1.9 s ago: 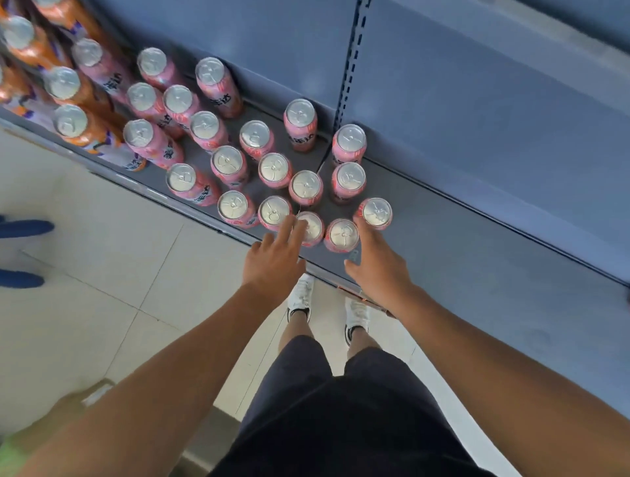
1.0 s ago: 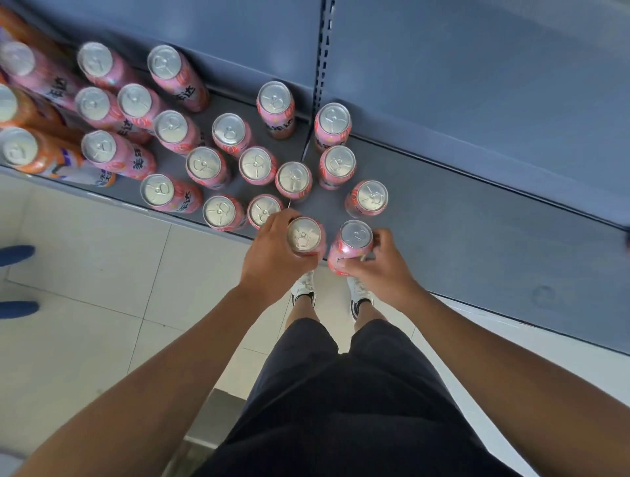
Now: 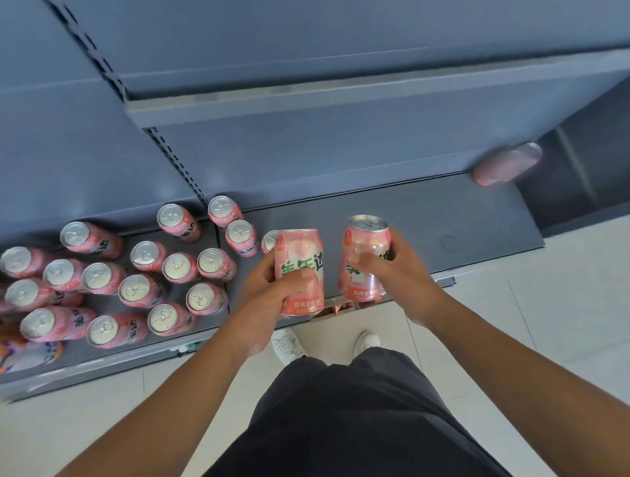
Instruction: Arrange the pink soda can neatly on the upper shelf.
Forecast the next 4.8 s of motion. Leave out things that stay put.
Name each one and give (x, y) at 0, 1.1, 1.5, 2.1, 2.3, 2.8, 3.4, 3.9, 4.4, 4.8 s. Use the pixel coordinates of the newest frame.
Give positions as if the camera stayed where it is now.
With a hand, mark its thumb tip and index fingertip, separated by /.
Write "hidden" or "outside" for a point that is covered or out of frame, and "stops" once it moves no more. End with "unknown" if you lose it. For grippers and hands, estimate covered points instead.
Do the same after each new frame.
pink soda can: (299, 272) outside (599, 209) (553, 181) (539, 182) (507, 184) (501, 184) stops
pink soda can: (364, 259) outside outside (591, 188) (568, 185) (531, 180) (528, 179) stops
left hand: (315, 278)/(306, 256) outside (623, 242)/(614, 190) (581, 200)/(561, 165) (562, 198)/(550, 169) (527, 192)/(510, 173) (522, 194)/(503, 171) (538, 216)/(526, 190) (534, 268)/(518, 243) (512, 393)/(480, 374)
right hand: (350, 256)/(361, 232) outside outside (595, 179)/(604, 166) (572, 182)/(576, 164) (534, 187)/(539, 172) (539, 184)/(543, 167) (567, 201)/(553, 182) (568, 237)/(542, 215) (539, 348)/(506, 321)

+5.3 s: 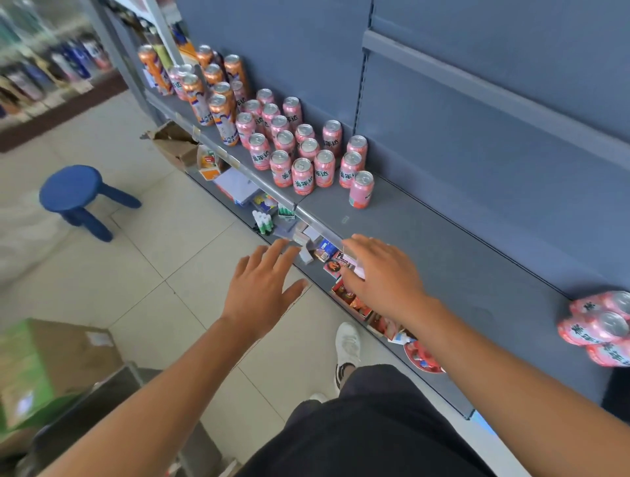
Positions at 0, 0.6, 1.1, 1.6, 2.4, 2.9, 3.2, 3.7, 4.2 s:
pink soda can: (282, 168) (282, 168) (282, 168) (282, 168) (278, 155) (293, 127) (317, 130) (382, 168) (501, 276)
pink soda can: (361, 189) (361, 189) (361, 189) (363, 190) (351, 185) (336, 161) (348, 162) (421, 213) (561, 337)
left hand: (304, 281)/(294, 252) (291, 195)/(282, 178) (277, 173)/(274, 160) (278, 173)/(272, 158) (283, 158)/(280, 144) (292, 118)/(303, 122) (317, 120)/(330, 126) (378, 173)/(400, 162) (499, 298)/(531, 274)
right hand: (346, 269)/(347, 248) (341, 189)/(343, 177) (336, 183)/(343, 179) (345, 177)/(362, 193) (335, 175)/(354, 172) (330, 135)/(345, 148) (336, 136)/(346, 145) (408, 188)/(432, 188) (543, 313)/(599, 317)

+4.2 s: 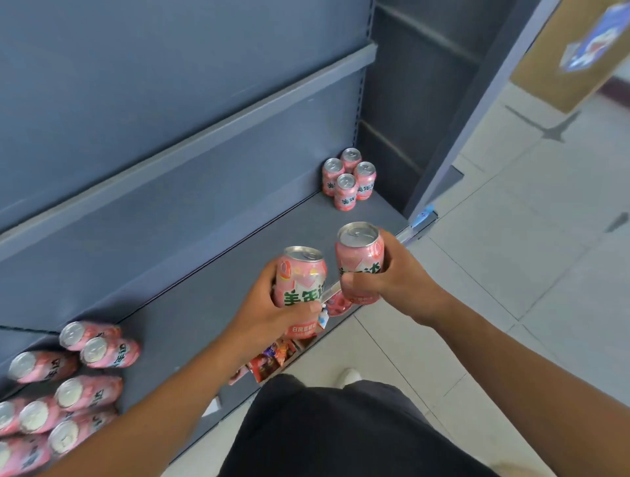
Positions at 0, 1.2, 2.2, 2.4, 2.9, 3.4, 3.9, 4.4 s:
pink soda can: (299, 291) (349, 182) (360, 207) stops
pink soda can: (360, 261) (387, 168) (379, 191) (378, 193) stops
left hand: (322, 312)/(304, 266) (370, 187)/(354, 160) (373, 208)/(353, 189) (372, 211)/(351, 193) (369, 206)/(347, 192) (355, 216)/(335, 205) (312, 286)/(284, 275) (232, 457)/(190, 456)
right hand: (341, 277)/(351, 236) (381, 173)/(381, 145) (383, 199)/(376, 184) (381, 200)/(374, 184) (384, 192)/(374, 173) (374, 190)/(358, 184) (327, 249)/(305, 238) (232, 410)/(205, 392)

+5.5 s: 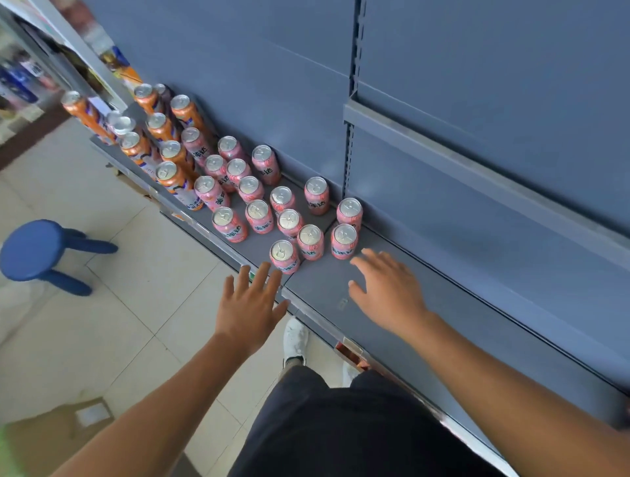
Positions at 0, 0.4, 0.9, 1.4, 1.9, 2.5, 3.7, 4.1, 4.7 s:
pink soda can: (285, 257) (285, 257) (287, 259) (281, 257) (309, 251) (352, 316) outside outside outside
pink soda can: (344, 241) (344, 241) (342, 240) (342, 246) (370, 256) (425, 331) outside outside outside
left hand: (284, 304)/(270, 278) (275, 266)/(269, 234) (277, 269)/(282, 240) (286, 272)/(284, 246) (316, 239)/(321, 244) (369, 355)/(367, 286) outside outside outside
right hand: (353, 282)/(356, 263) (339, 257)/(352, 234) (331, 249)/(350, 227) (330, 252)/(353, 237) (365, 239)/(368, 235) (395, 340)/(430, 295) outside outside outside

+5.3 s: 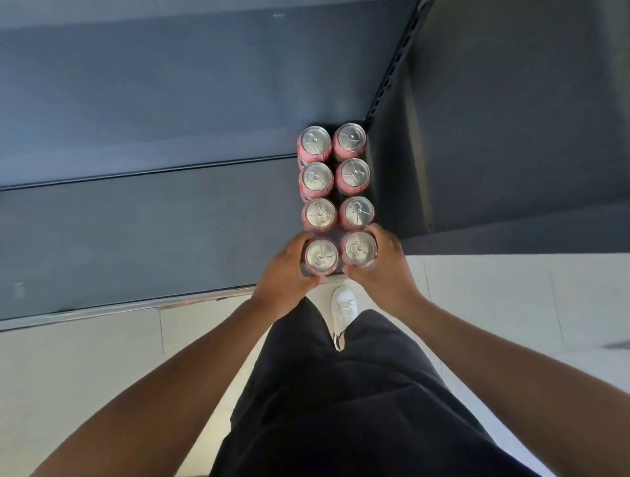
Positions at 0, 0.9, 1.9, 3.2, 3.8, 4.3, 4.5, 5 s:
left hand: (329, 277)/(318, 238) (331, 273)/(311, 238) (122, 435)/(79, 401) outside outside outside outside outside
right hand: (343, 270)/(358, 230) (345, 268)/(362, 230) (151, 411)/(140, 348) outside outside outside outside outside

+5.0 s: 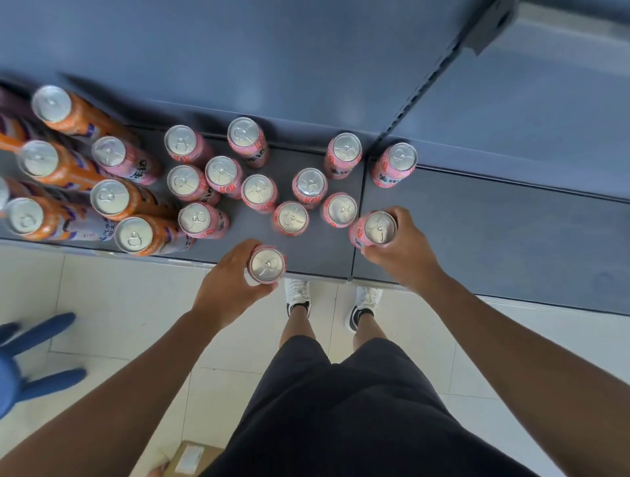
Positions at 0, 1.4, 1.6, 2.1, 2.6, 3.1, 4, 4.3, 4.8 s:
pink soda can: (265, 266) outside outside outside outside outside outside outside outside
pink soda can: (373, 230) outside outside outside outside outside outside outside outside
left hand: (279, 286)/(264, 250) outside outside outside outside outside outside outside outside
right hand: (362, 249)/(380, 216) outside outside outside outside outside outside outside outside

